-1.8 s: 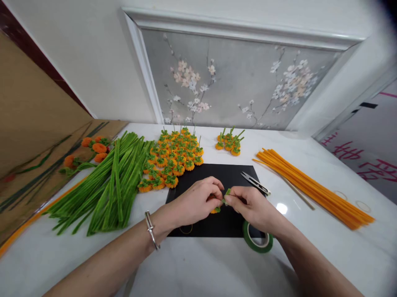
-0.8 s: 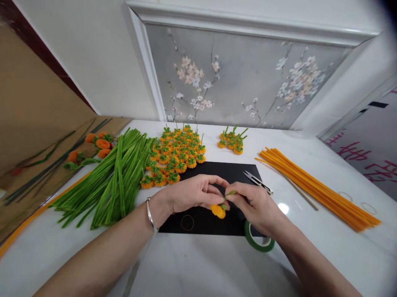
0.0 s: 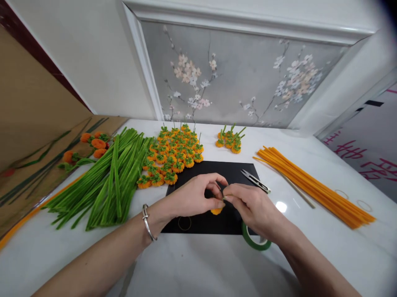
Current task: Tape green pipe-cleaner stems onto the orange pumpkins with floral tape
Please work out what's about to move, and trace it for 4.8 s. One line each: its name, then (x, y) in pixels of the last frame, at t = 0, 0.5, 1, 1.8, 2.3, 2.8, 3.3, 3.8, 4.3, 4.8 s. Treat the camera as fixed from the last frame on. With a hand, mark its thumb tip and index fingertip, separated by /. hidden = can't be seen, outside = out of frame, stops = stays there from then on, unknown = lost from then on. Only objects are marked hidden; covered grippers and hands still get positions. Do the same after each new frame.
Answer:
orange pipe-cleaner pumpkin with green stem: (216, 210) (214, 211) (212, 197) (214, 212) (214, 203) (211, 213) (213, 204) (212, 216) (208, 208) (217, 213)
left hand: (225, 204)/(228, 188) (225, 210)/(230, 187) (229, 207)/(230, 185) (228, 209)/(231, 193) (223, 197)/(229, 199) (224, 202)/(227, 209) (219, 191)/(226, 199) (226, 208)/(227, 211) (221, 203)/(220, 204) (230, 204)/(228, 190)
right hand: (230, 195)/(226, 204) (232, 201)/(226, 206) (234, 194)/(229, 202) (237, 194)/(230, 202) (234, 195)/(236, 200) (231, 195)/(231, 201) (235, 191)/(231, 194) (230, 195)/(232, 206) (226, 198)/(225, 207) (230, 191)/(226, 202)

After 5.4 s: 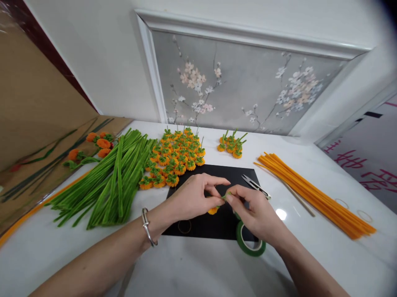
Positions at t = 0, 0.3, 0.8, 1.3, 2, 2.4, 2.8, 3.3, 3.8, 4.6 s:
orange pipe-cleaner pumpkin with green stem: (213, 210) (211, 211) (208, 213) (209, 213) (208, 217) (212, 218) (211, 214) (210, 212) (210, 197) hidden
left hand: (223, 200)/(231, 184) (219, 195)/(230, 185) (227, 208)/(229, 191) (226, 206)/(229, 209) (226, 205)/(227, 209) (225, 212)/(230, 208) (224, 208)/(228, 202) (227, 203)/(232, 213) (223, 201)/(225, 207) (222, 200)/(227, 211)
right hand: (230, 196)/(228, 206) (232, 196)/(227, 202) (230, 199)/(226, 193) (231, 197)/(228, 192) (228, 198)/(233, 208) (231, 197)/(231, 207) (231, 200)/(229, 210) (234, 199)/(229, 208) stops

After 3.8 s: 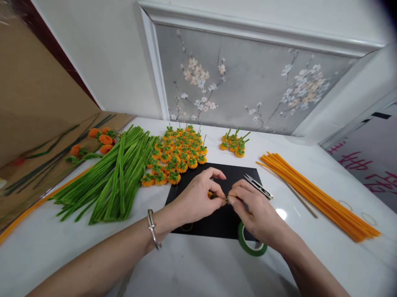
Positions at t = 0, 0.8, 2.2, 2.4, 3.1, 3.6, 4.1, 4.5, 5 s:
orange pipe-cleaner pumpkin with green stem: (212, 196) hidden (212, 211) (214, 207) (213, 193) (219, 212) (215, 196) (218, 210) (215, 203)
left hand: (225, 200)/(227, 206) (224, 198)/(229, 209) (234, 204)/(231, 210) (235, 195)/(231, 204) (235, 199)/(227, 202) (234, 203)/(236, 210) (227, 194)/(226, 203) (231, 195)/(230, 199) (230, 200)/(224, 203)
right hand: (233, 198)/(232, 206) (233, 196)/(234, 206) (236, 194)/(238, 206) (238, 193)/(242, 206) (235, 193)/(235, 204) (239, 194)/(237, 204) (238, 190)/(234, 198) (234, 193)/(230, 199) (233, 195)/(230, 202)

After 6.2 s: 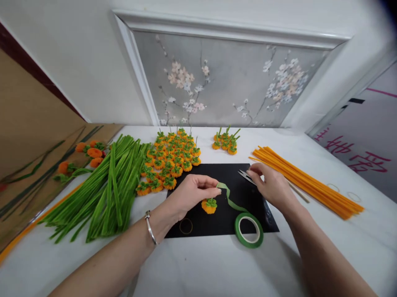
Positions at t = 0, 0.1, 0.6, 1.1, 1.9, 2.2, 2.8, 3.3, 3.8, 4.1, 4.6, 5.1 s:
orange pipe-cleaner pumpkin with green stem: (210, 205) (210, 205) (208, 203) (206, 204) (206, 204) (206, 203) (202, 197) (199, 197) (200, 196) (201, 199) (199, 197) hidden
small metal thread snips: (249, 177) (250, 177) (238, 193) (230, 225) (227, 205) (224, 199) (247, 183) (251, 180) stops
left hand: (223, 193)/(221, 187) (222, 192)/(220, 187) (222, 189)/(220, 186) (221, 190)/(222, 187) (221, 190)/(222, 190) (220, 190)/(224, 190) (216, 184)/(216, 183) (214, 184)/(216, 180) (214, 183)/(221, 180) (215, 185)/(221, 181) (208, 185)/(213, 186) (208, 188)/(214, 192)
right hand: (249, 173)/(250, 173) (251, 179)/(254, 178) (229, 189)/(227, 210) (224, 200)/(214, 214) (222, 194)/(215, 208) (221, 190)/(216, 206) (247, 183)/(247, 186) (243, 182)/(249, 177) (211, 178)/(214, 187) (212, 182)/(217, 190) (216, 185)/(214, 192) (213, 185)/(213, 196)

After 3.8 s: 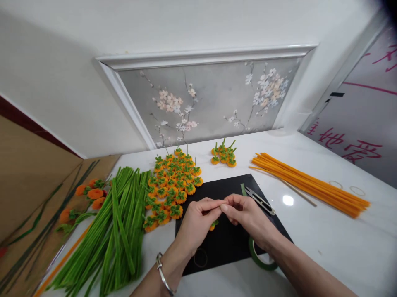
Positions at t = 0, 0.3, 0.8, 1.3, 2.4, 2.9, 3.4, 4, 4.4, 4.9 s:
orange pipe-cleaner pumpkin with green stem: (213, 225) (214, 228) (212, 226) hidden (209, 217) hidden hidden (214, 214) (211, 210) (209, 205)
left hand: (224, 208)/(230, 202) (225, 210)/(230, 203) (218, 210)/(223, 210) (219, 212)/(225, 216) (219, 217)/(224, 214) (215, 214)/(222, 223) (215, 210)/(221, 219) (218, 212)/(225, 210) (217, 210)/(224, 218) (216, 208)/(223, 212)
right hand: (220, 204)/(224, 211) (222, 207)/(228, 214) (226, 209)/(225, 217) (223, 208)/(225, 220) (226, 211)/(226, 220) (227, 214)/(227, 222) (222, 205)/(228, 221) (227, 207)/(231, 220) (227, 210)/(229, 221) (229, 199)/(231, 218)

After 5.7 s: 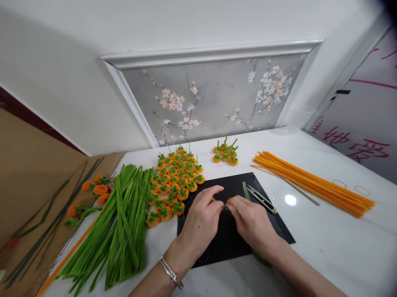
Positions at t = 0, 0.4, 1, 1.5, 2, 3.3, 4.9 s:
orange pipe-cleaner pumpkin with green stem: (212, 201) (212, 201) (215, 202) (217, 199) (208, 178) (212, 175) (215, 159)
left hand: (218, 204)/(226, 208) (218, 205)/(227, 209) (220, 206)/(225, 211) (222, 203)/(218, 183) (222, 210)/(221, 197) (225, 217)/(229, 207) (192, 205)/(190, 187)
right hand: (230, 203)/(227, 211) (228, 205)/(226, 212) (228, 206)/(235, 223) (231, 194)/(230, 197) (213, 171)/(217, 174) (208, 177)/(207, 178) unknown

